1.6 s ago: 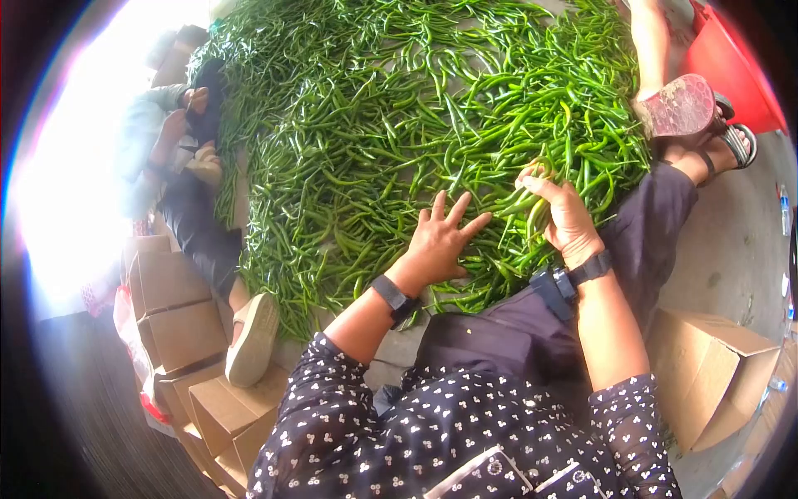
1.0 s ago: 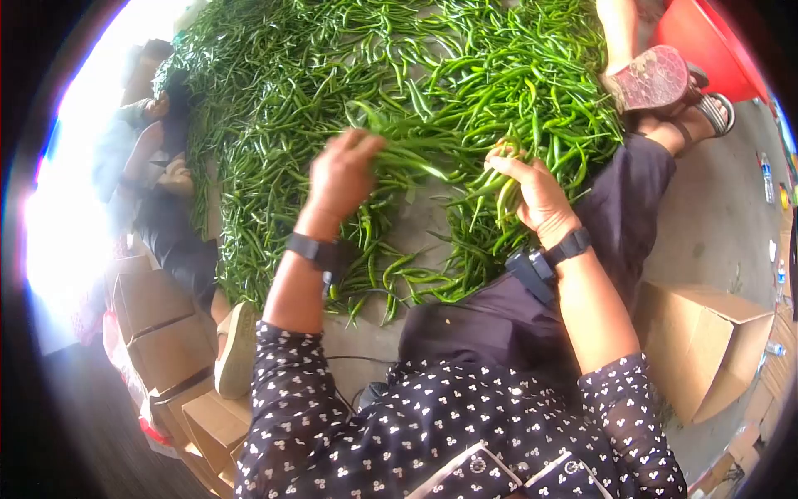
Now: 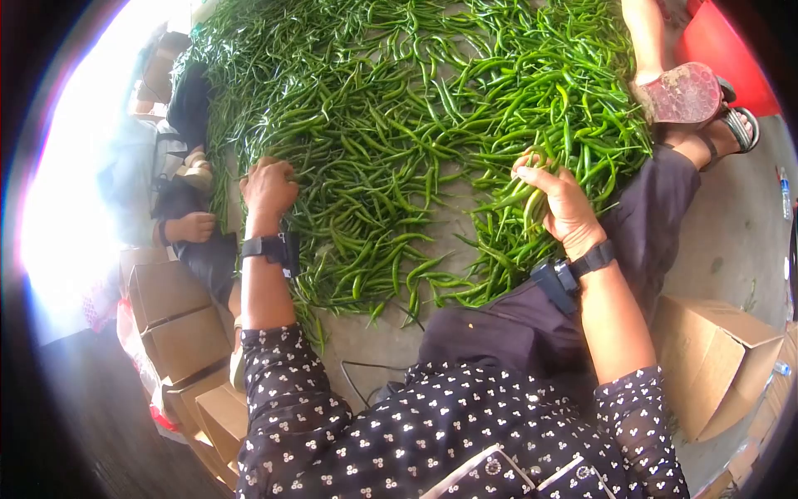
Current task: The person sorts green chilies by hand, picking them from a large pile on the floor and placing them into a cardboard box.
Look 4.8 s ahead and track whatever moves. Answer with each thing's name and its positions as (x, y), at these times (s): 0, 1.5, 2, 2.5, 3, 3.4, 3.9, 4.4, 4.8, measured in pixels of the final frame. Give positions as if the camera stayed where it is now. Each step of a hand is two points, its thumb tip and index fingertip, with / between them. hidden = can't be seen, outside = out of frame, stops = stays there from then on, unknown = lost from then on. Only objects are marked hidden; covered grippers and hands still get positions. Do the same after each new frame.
bunch of green chilies: (535, 192) (535, 195) (541, 190) (559, 172) (573, 167) (565, 171) (566, 172) (546, 190) (548, 190)
green chili: hidden (414, 144) (513, 173) hidden hidden hidden hidden hidden hidden
left hand: (288, 190)/(293, 177) (408, 133)/(418, 130) (503, 178)/(505, 170) (567, 97)/(552, 57) (560, 100)/(565, 66) (566, 102)/(558, 72) (362, 76)/(337, 59) (486, 195)/(478, 179) (489, 166)/(483, 151)
right hand: (524, 170)/(519, 164) (523, 171)/(517, 167) (528, 172)/(528, 164) (556, 156)/(553, 152) (572, 144)/(565, 139) (565, 146)/(559, 143) (571, 144)/(563, 143) (546, 157)/(538, 161) (547, 162)/(536, 162)

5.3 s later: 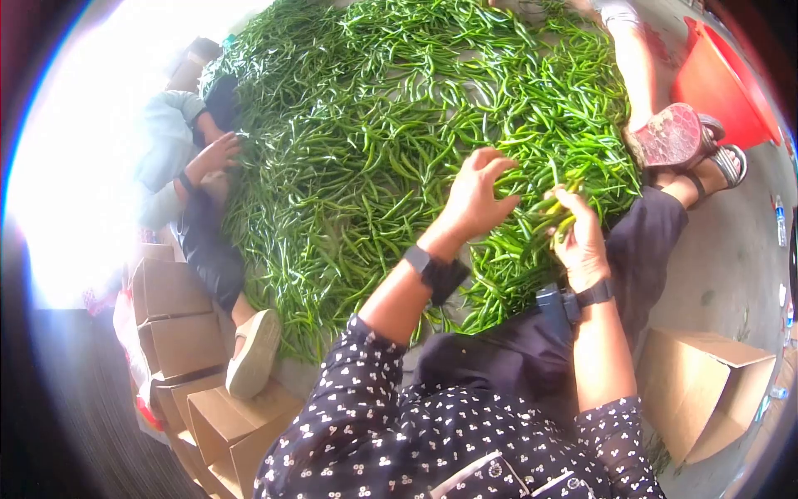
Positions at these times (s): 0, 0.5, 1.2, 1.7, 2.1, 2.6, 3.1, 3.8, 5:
bunch of green chilies: (559, 216) (554, 211) (566, 212) (569, 213) (567, 212) (566, 212) (576, 210) (575, 210) (580, 217)
handful of green chilies: hidden (487, 191) (456, 127) hidden hidden hidden hidden hidden hidden
left hand: (514, 196)/(514, 163) (502, 204)/(523, 160) (463, 140)/(456, 124) (395, 155)/(391, 136) (506, 197)/(506, 192) (489, 279)/(514, 227) (472, 309)/(500, 281) (515, 307)/(518, 305) (478, 339)/(499, 341)
right hand: (562, 190)/(559, 187) (556, 192)/(553, 188) (571, 191)/(568, 189) (570, 189)/(568, 188) (570, 191)/(570, 189) (571, 192)/(570, 188) (575, 192)/(575, 191) (577, 192)/(574, 189) (588, 196)/(581, 190)

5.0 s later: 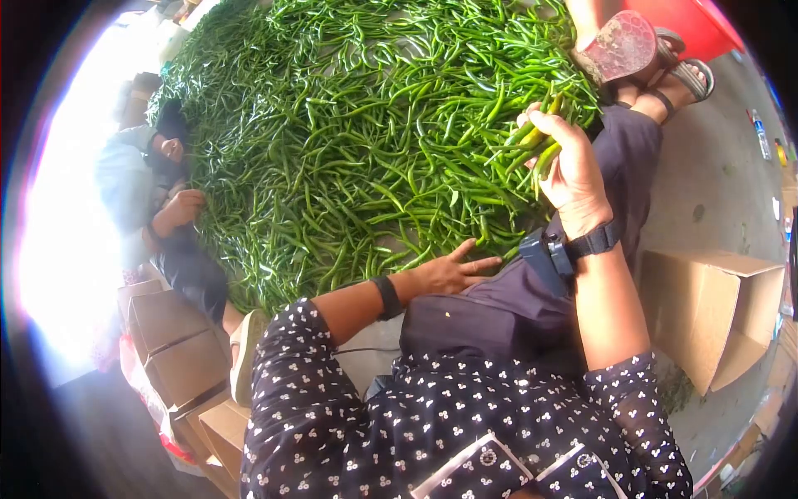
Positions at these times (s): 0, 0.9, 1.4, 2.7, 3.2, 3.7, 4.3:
bunch of green chilies: (536, 140) (527, 141) (524, 141) (503, 165) (510, 161) (508, 164) (496, 172)
left hand: (463, 300)/(486, 298) (414, 312)/(432, 298) (346, 217)/(346, 214) (440, 163)/(438, 152) (396, 158)/(396, 148) (292, 192)/(285, 186) (410, 169)/(415, 166)
right hand: (540, 114)/(531, 110) (527, 117)/(523, 114) (519, 120)/(516, 118) (486, 143)/(485, 143) (501, 134)/(498, 137) (497, 137)/(497, 142) (485, 152)/(479, 151)

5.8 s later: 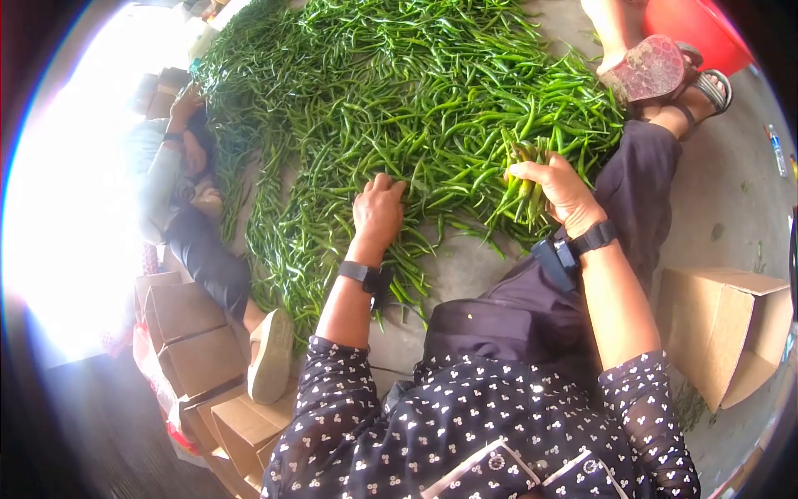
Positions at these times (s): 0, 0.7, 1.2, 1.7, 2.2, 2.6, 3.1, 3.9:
bunch of green chilies: (524, 186) (523, 183) (523, 182) (532, 172) (534, 170) (538, 168) stops
green chili: hidden (437, 158) (491, 167) hidden hidden hidden hidden hidden
handful of green chilies: hidden hidden hidden (464, 181) (471, 185) (443, 149) hidden hidden
left hand: (401, 199)/(402, 196) (427, 174)/(443, 175) (482, 181)/(492, 190) (481, 215)/(494, 155) (474, 191)/(499, 166) (433, 150)/(445, 130) (284, 143)/(266, 127) (383, 280)/(412, 249)
right hand: (516, 166)/(512, 164) (516, 163)/(512, 162) (516, 163)/(507, 160) (534, 145)/(523, 147) (533, 143)/(523, 148) (538, 145)/(531, 146) stops

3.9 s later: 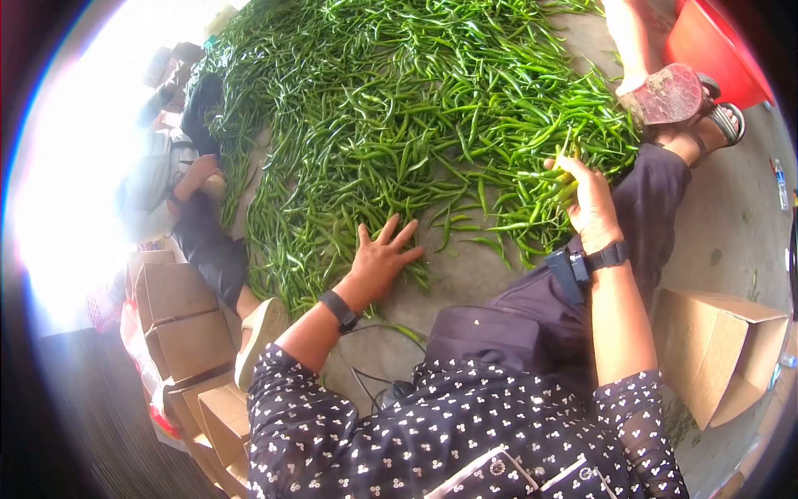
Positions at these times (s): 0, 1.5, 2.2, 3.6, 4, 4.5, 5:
bunch of green chilies: (561, 182) (563, 170) (572, 162) (565, 180) (564, 177) (559, 178) (557, 173)
left hand: (389, 278)/(421, 249) (543, 83)/(540, 60) (537, 99)/(522, 76) (451, 137)/(458, 125) (394, 176)/(398, 166) (464, 100)/(457, 75) (454, 105)/(452, 78)

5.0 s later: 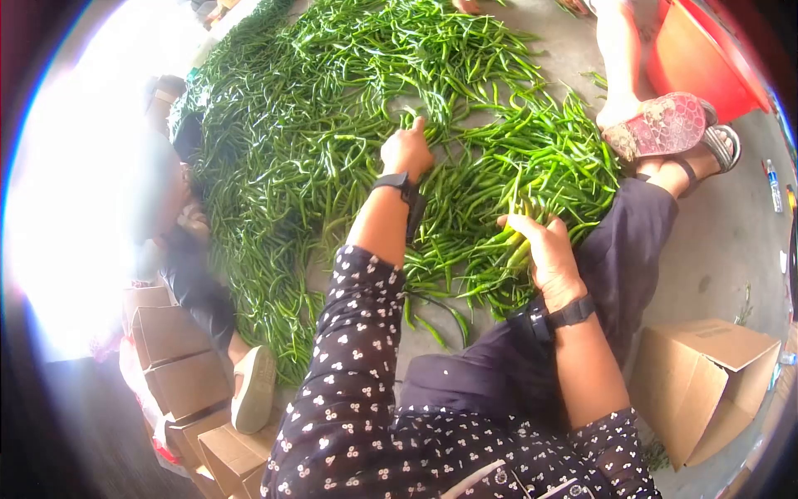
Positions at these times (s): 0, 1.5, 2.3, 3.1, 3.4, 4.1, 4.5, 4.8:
bunch of green chilies: (521, 237) (519, 241) (512, 252) (514, 249) (512, 250) (528, 242) stops
green chili: hidden (391, 176) (481, 227) (491, 225) (490, 227) hidden hidden hidden
left hand: (421, 152)/(419, 122) (387, 194)/(403, 186) (477, 242)/(488, 228) (481, 245)/(481, 232) (484, 249)/(482, 230) (455, 212)/(457, 200) (495, 229)/(492, 214) (497, 231)/(491, 213)
right hand: (514, 219)/(510, 218) (513, 222)/(506, 221) (506, 233)/(500, 229) (507, 232)/(502, 226) (505, 233)/(502, 227) (529, 220)/(521, 210) (539, 217)/(521, 202) (533, 218)/(518, 204)

